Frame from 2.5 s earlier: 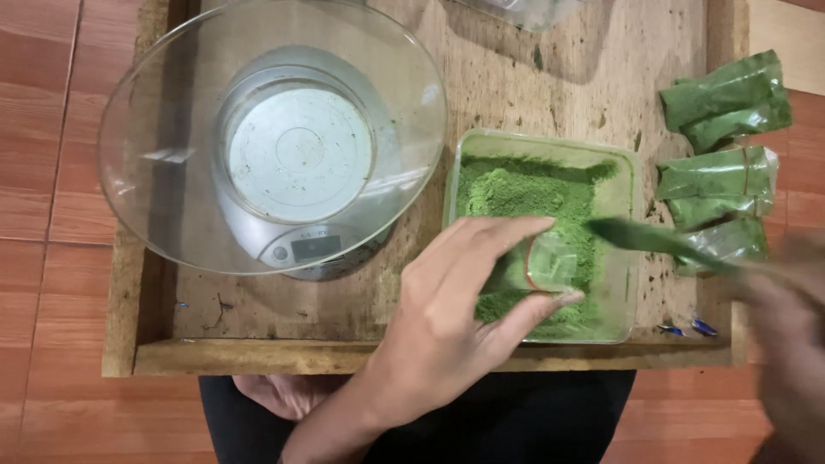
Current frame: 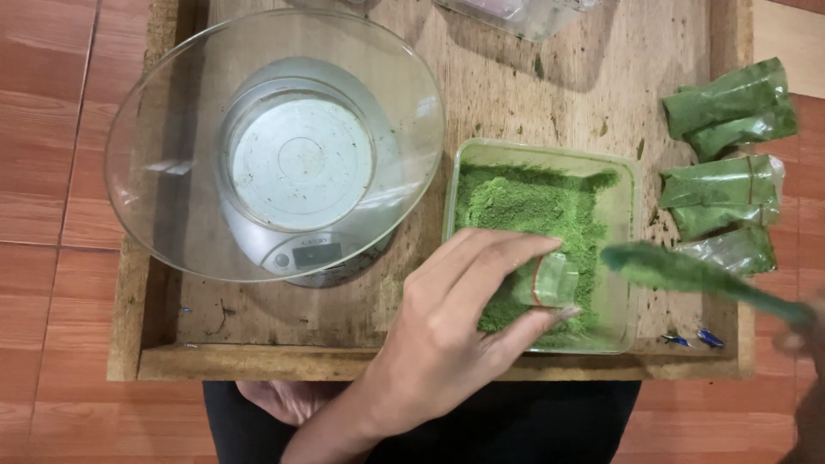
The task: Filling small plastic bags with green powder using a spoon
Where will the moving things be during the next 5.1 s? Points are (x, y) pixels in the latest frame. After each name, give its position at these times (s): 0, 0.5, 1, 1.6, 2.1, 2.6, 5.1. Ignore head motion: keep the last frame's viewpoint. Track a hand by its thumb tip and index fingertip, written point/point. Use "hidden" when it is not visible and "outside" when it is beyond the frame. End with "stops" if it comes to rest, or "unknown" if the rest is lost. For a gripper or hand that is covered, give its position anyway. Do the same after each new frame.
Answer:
green plastic spoon: (703, 280) (602, 279) (653, 303) (617, 288) (674, 292) (619, 265) (687, 295)
small clear zip bag with red seal: (541, 281) (535, 279) (539, 289) (536, 286) (541, 283) (512, 292) (527, 302)
left hand: (564, 305)/(550, 238) (568, 313)/(541, 238) (567, 314)/(559, 248) (568, 310)/(549, 244) (562, 304)/(553, 238) (560, 340)/(547, 248) (563, 351)/(558, 240)
right hand: (785, 323)/(786, 327) (617, 269)/(611, 264) (708, 323)/(700, 335) (594, 284)/(593, 275) (751, 313)/(750, 320) (663, 263)/(655, 274) (777, 302)/(750, 307)

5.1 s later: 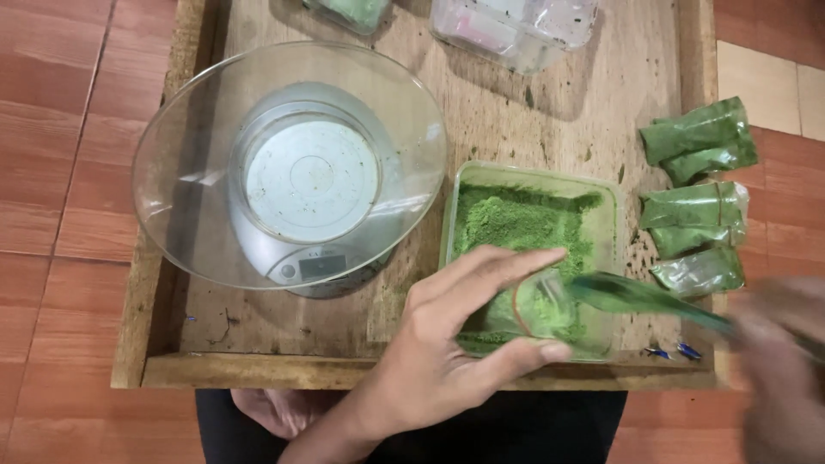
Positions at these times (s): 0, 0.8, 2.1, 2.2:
green plastic spoon: (670, 304) (565, 273) stops
small clear zip bag with red seal: (531, 307) (578, 373) (609, 395) (684, 330)
left hand: (565, 350)/(558, 251) (558, 367)/(620, 324) outside/(633, 278) outside/(592, 287)
right hand: (749, 310)/(726, 316) (690, 296)/(689, 285) (713, 424)/(686, 397) (775, 331)/(765, 365)

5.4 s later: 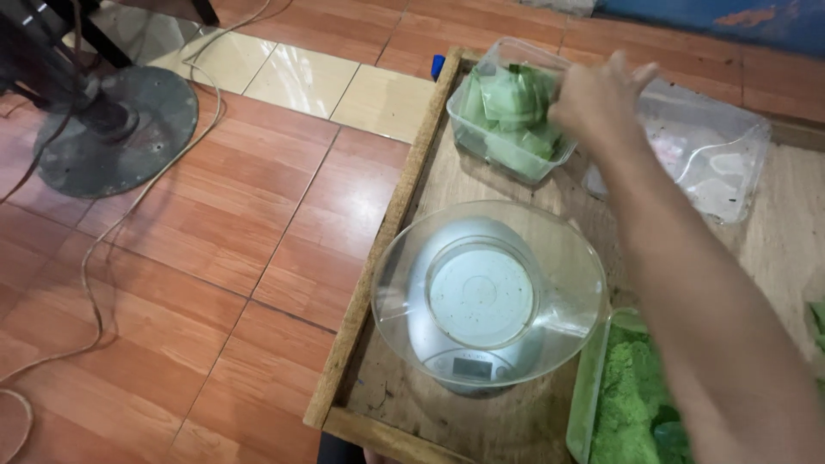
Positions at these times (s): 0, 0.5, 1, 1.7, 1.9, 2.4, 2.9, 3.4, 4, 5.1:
green plastic spoon: (670, 436) (670, 436) (670, 436) (670, 436) (670, 436) (670, 436) (670, 436) (670, 436) (685, 445) (733, 460)
small green-stained plastic bag: (535, 97) (601, 49) (655, 294) outside outside outside outside outside (701, 435) outside
right hand: (560, 114)/(562, 115) (622, 44)/(628, 56) (664, 319)/(659, 259) outside outside outside outside outside outside/(712, 445) outside

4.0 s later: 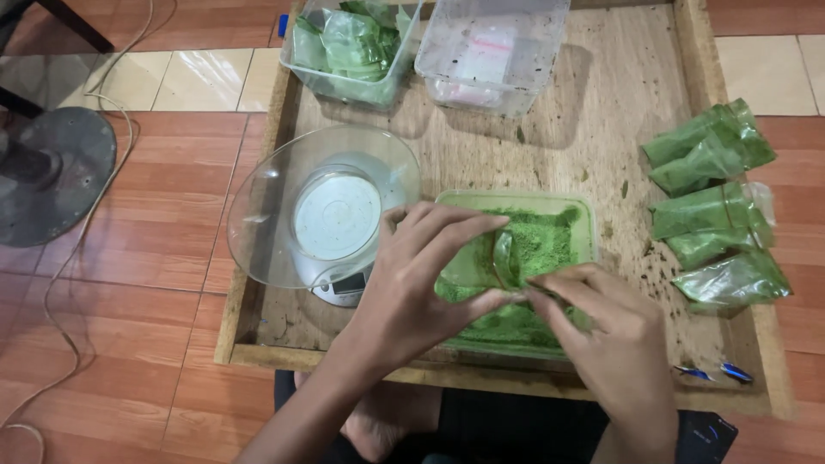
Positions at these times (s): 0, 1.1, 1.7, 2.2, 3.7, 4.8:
green plastic spoon: (548, 293) (581, 291) (587, 286) (542, 277) (564, 284) (595, 293)
small green-stained plastic bag: (487, 260) (559, 284) (500, 263) (439, 245) (455, 258) (509, 279)
left hand: (519, 295)/(503, 221) (570, 301)/(572, 252) (521, 288)/(515, 228) (474, 277)/(447, 212) (485, 289)/(465, 229) (528, 309)/(516, 247)
right hand: (530, 296)/(533, 276) (596, 279)/(595, 277) (627, 287)/(629, 277) (552, 278)/(554, 265) (577, 281)/(578, 268) (631, 285)/(625, 290)

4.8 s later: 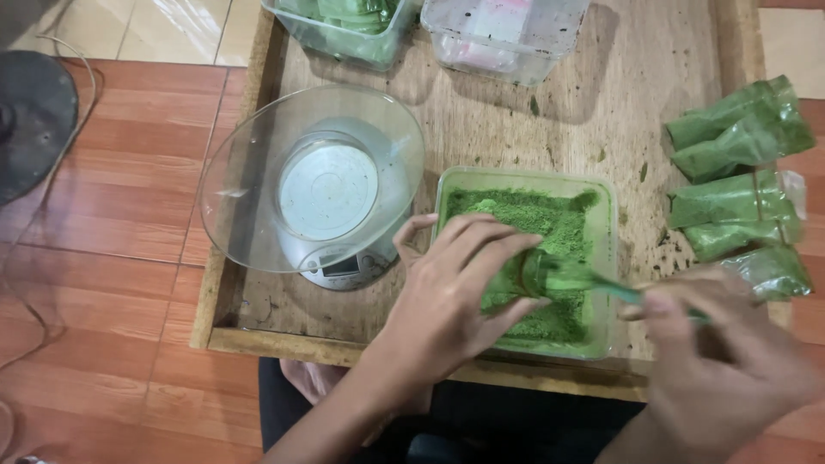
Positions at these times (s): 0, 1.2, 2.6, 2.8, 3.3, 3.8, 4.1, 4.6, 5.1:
green plastic spoon: (612, 289) (665, 285) (588, 278) (595, 272) (633, 274) (570, 283) (569, 283) (665, 280) (624, 282)
small green-stained plastic bag: (522, 272) (506, 270) (487, 259) (488, 259) (505, 260) (492, 257) (489, 257) (513, 270) (479, 262)
left hand: (541, 304)/(533, 236) (527, 302)/(517, 232) (524, 294)/(498, 220) (522, 295)/(500, 220) (527, 293)/(511, 222) (524, 287)/(499, 220) (523, 289)/(498, 217) (537, 303)/(521, 234) (514, 298)/(488, 225)
right hand: (661, 285)/(651, 289) (720, 281)/(714, 288) (608, 262)/(617, 247) (617, 256)/(634, 244) (678, 264)/(672, 269) (573, 273)/(576, 270) (585, 273)/(587, 266) (723, 273)/(718, 275) (663, 278)/(667, 284)

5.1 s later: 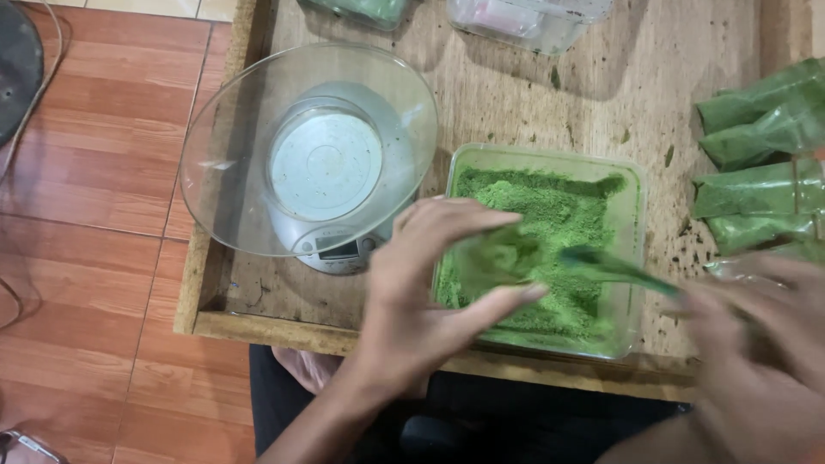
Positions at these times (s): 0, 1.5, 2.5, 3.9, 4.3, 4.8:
green plastic spoon: (644, 280) (567, 278) (657, 287) (588, 281) (606, 271) (618, 292)
small green-stained plastic bag: (496, 258) (488, 250) (517, 256) (503, 252) (505, 263) (541, 265)
left hand: (534, 299)/(509, 217) (529, 290)/(494, 209) (551, 292)/(525, 220) (547, 291)/(516, 214) (545, 310)/(521, 223) (554, 284)/(545, 230)
right hand: (688, 277)/(692, 283) (578, 273)/(584, 269) (722, 284)/(694, 290) (609, 277)/(616, 271) (635, 260)/(637, 259) (671, 295)/(657, 297)

